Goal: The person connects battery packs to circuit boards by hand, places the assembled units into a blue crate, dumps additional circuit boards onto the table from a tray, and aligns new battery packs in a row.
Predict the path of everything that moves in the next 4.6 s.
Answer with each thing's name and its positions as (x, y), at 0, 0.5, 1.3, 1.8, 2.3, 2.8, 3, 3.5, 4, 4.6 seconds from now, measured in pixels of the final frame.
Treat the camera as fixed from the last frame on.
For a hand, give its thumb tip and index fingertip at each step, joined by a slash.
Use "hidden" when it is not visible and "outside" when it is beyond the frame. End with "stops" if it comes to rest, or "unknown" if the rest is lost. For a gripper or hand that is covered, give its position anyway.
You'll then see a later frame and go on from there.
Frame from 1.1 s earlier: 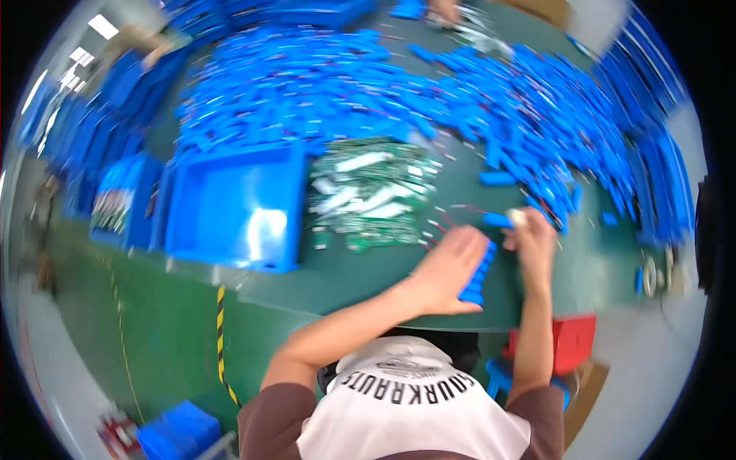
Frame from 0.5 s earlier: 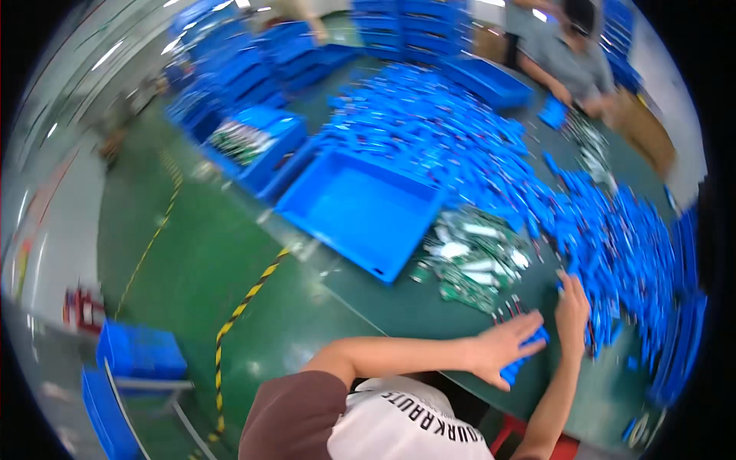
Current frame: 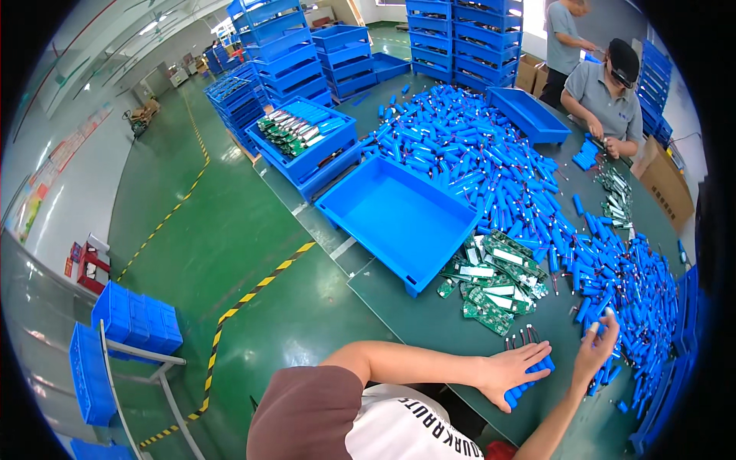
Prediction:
blue battery pack with wire lead: (583, 368) (583, 368) (583, 368) (583, 368) (583, 368) (583, 368) (580, 359) (569, 337) (550, 338) (561, 340)
left hand: (503, 409)/(549, 367) (502, 411)/(546, 367) (494, 402)/(533, 340) (496, 403)/(530, 343) (495, 402)/(531, 344) (495, 400)/(530, 341) stops
right hand: (596, 327)/(605, 312) (550, 356)/(554, 349) (557, 372)/(569, 359) (546, 356)/(551, 344) (542, 359)/(551, 344) (542, 360)/(550, 342) (578, 357)/(588, 346) (579, 339)/(580, 332) (556, 339)/(559, 345) (560, 379)/(568, 358)

